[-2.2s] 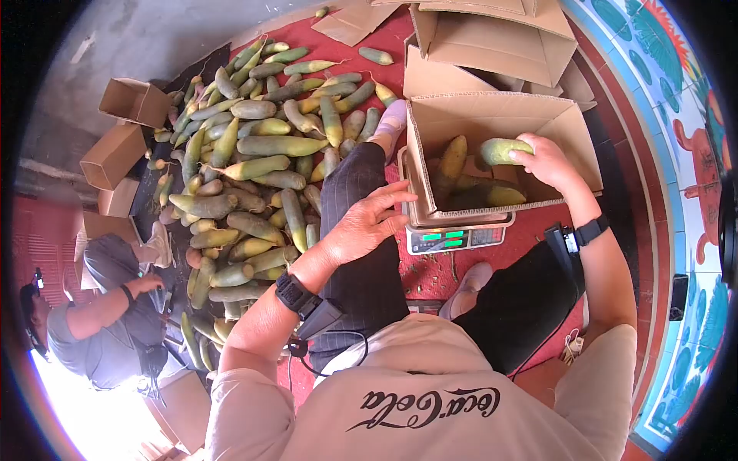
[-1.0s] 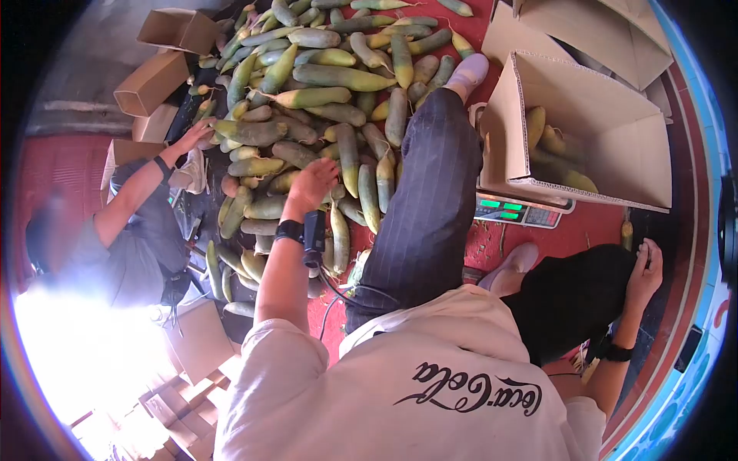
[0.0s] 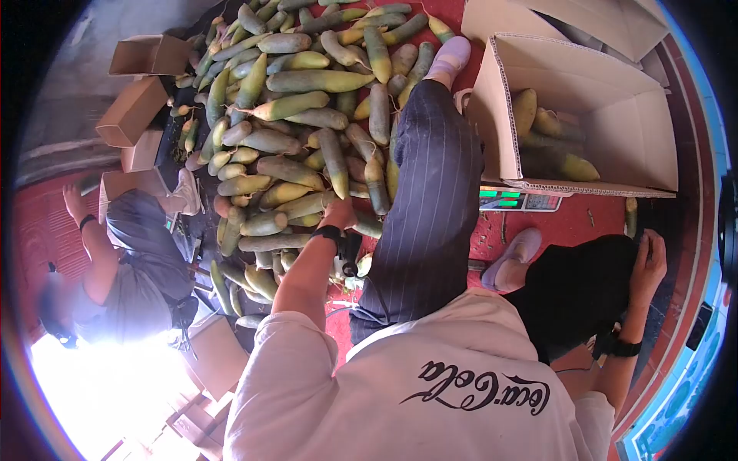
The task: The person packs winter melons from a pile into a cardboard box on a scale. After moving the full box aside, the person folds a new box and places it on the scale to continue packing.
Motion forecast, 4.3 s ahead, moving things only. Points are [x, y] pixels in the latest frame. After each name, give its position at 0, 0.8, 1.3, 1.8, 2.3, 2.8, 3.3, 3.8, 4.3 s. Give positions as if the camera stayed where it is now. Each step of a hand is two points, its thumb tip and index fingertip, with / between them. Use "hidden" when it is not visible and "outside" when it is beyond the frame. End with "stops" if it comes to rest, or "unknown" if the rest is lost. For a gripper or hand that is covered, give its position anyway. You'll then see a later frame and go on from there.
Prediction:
long green winter melon with yellow tip: [362, 224] [292, 139] [526, 286] [644, 142] [582, 138] [566, 132] stops
gray-green winter melon with long stem: [376, 184] [376, 184] [376, 184] [376, 184] [376, 184] [376, 184] [374, 193] [322, 179] [474, 453]
left hand: [351, 223]/[347, 208] [250, 180]/[249, 165] [480, 275]/[486, 242] [297, 173]/[318, 167] [331, 195]/[342, 192] [377, 171]/[371, 160] [381, 188]/[365, 170] [309, 169]/[301, 151] [398, 244]/[393, 182]
right hand: [648, 238]/[648, 231] [649, 234]/[651, 230] [565, 325]/[599, 288] [670, 196]/[679, 182] [635, 143]/[634, 142] [655, 226]/[660, 212] [644, 225]/[648, 209] [646, 223]/[650, 209] [560, 281]/[570, 252]

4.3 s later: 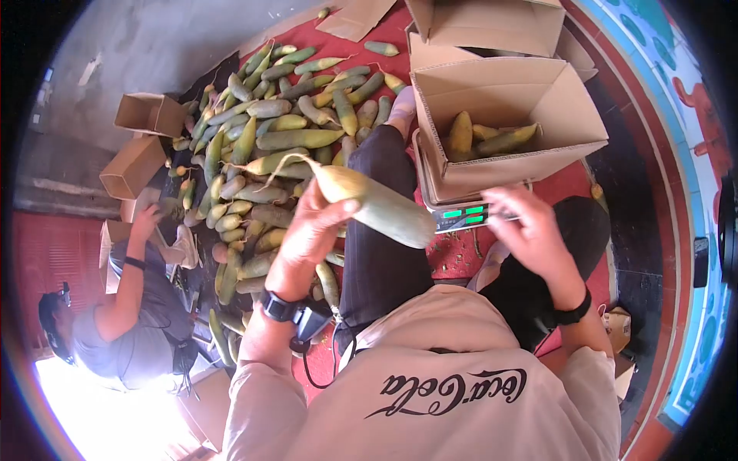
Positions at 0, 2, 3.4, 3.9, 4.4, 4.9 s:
left hand: [353, 202]/[349, 172] [406, 181]/[415, 172] [254, 190]/[278, 184] [273, 214]/[286, 214] [323, 224]/[320, 223] [339, 215]/[340, 218]
right hand: [495, 220]/[493, 193] [389, 459]/[343, 445] [582, 207]/[587, 214] [582, 209]/[582, 208] [576, 206]/[577, 202] [566, 197]/[567, 194]

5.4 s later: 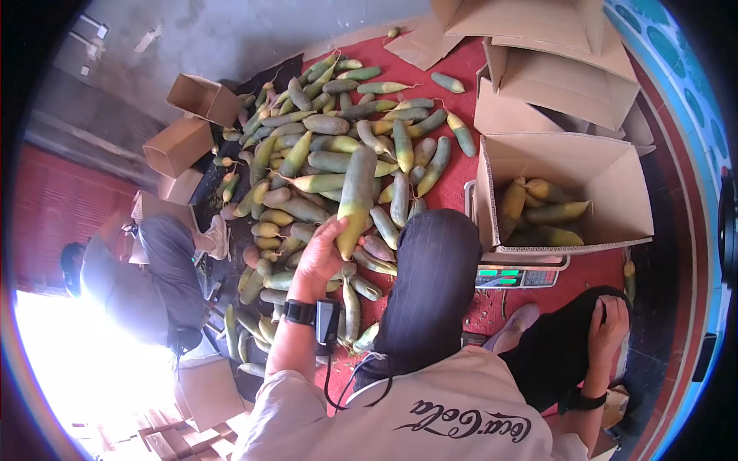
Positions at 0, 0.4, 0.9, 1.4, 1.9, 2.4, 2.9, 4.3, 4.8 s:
gray-green winter melon with yellow end: [356, 199] [477, 210] [522, 328] [607, 231] [556, 204] [559, 218] stops
left hand: [344, 219]/[358, 216] [452, 240]/[464, 228] [516, 350]/[527, 326] [480, 261]/[488, 230] [474, 250]/[489, 238] [460, 249]/[480, 239] [326, 211]/[344, 207] [344, 284]/[335, 266] [327, 264]/[336, 270]
right hand: [603, 303]/[605, 299] [610, 314]/[614, 308] [555, 357]/[583, 321] [631, 276]/[655, 250] [581, 213]/[588, 194] [631, 259]/[634, 252] [625, 298]/[627, 291] [617, 287]/[617, 283] [615, 283]/[615, 278]

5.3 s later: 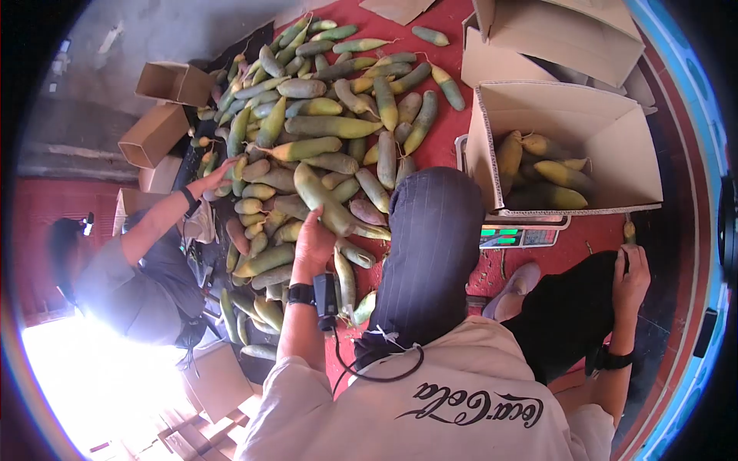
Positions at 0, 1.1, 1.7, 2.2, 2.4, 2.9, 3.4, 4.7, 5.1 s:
long pale green winter melon: [323, 201] [520, 277] [605, 151] [567, 154] stops
yellowish winter melon with thin stem: [345, 280] [345, 280] [345, 280] [345, 280] [345, 280] [345, 280] [345, 280] [348, 276] [330, 203]
left hand: [318, 206]/[330, 203] [516, 307]/[525, 268] [442, 214]/[472, 178] [429, 215]/[466, 185] [429, 217]/[466, 193] [417, 215]/[465, 188] [280, 186]/[297, 181] [337, 244]/[341, 248] [299, 215]/[303, 228]
right hand: [625, 252]/[627, 248] [565, 324]/[594, 284] [642, 198]/[661, 175] [637, 188]/[641, 176] [652, 234]/[655, 227] [639, 258]/[642, 253] [639, 257]/[640, 252] [632, 246]/[633, 241] [634, 249]/[635, 245]

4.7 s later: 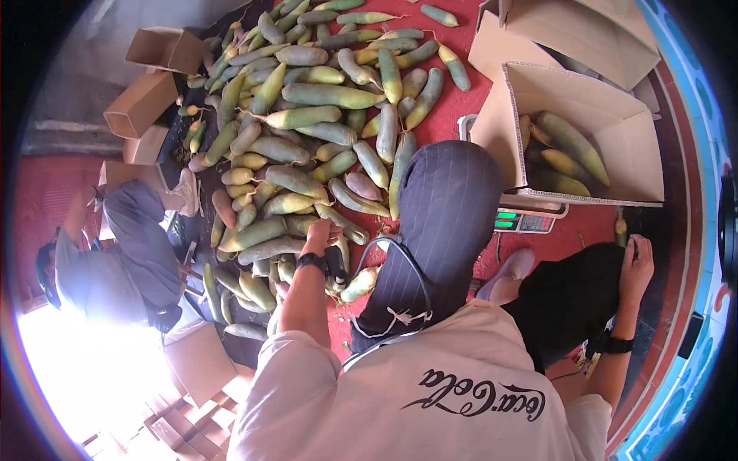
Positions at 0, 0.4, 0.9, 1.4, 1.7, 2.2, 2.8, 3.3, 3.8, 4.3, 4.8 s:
yellowish winter melon with thin stem: [340, 252] [332, 172] [593, 68] [561, 153] [561, 168] stops
slender gray-green winter melon: [343, 224] [343, 224] [343, 224] [343, 224] [343, 224] [343, 224] [343, 224] [339, 223] [335, 217] [354, 108] [544, 129]
left hand: [330, 218]/[334, 223] [301, 182]/[304, 197] unknown
right hand: [634, 241]/[635, 237] [636, 244]/[638, 241] [643, 260]/[646, 259] [644, 264]/[646, 263] [645, 263]/[646, 260] [640, 256]/[642, 251] [638, 250]/[638, 245] [635, 242]/[635, 239] [633, 240]/[634, 237] [640, 252]/[641, 250] [642, 260]/[644, 260]

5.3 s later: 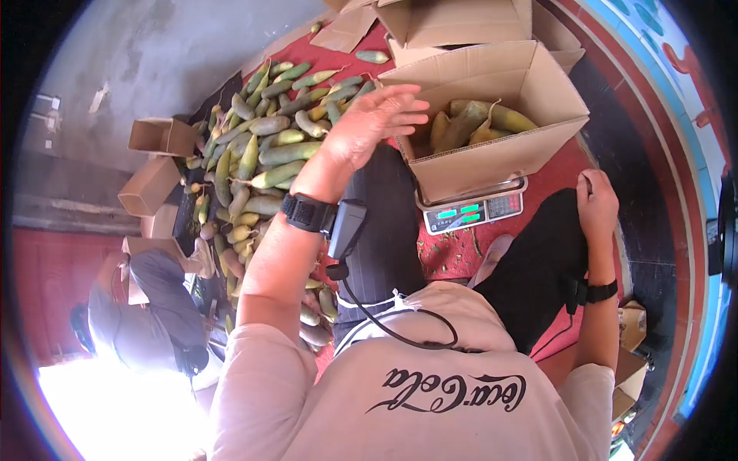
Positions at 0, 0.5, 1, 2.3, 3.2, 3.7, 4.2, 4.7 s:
thick dark green winter melon: [288, 230] [288, 230] [288, 230] [297, 237] [266, 129] [420, 104] [469, 151] [469, 151]
left hand: [405, 96]/[415, 90] [269, 208]/[279, 205] [281, 281]/[279, 278] [289, 235]/[271, 227] [223, 151]/[215, 142] [413, 100]/[401, 70] [345, 125]/[349, 119] [276, 227]/[279, 228]
right hand: [584, 177]/[586, 176] [586, 178]/[587, 173] [583, 175]/[583, 169] [568, 165]/[568, 162] [573, 171]/[575, 170] [585, 179]/[586, 178] [588, 181]/[590, 180] [591, 183]/[592, 178]

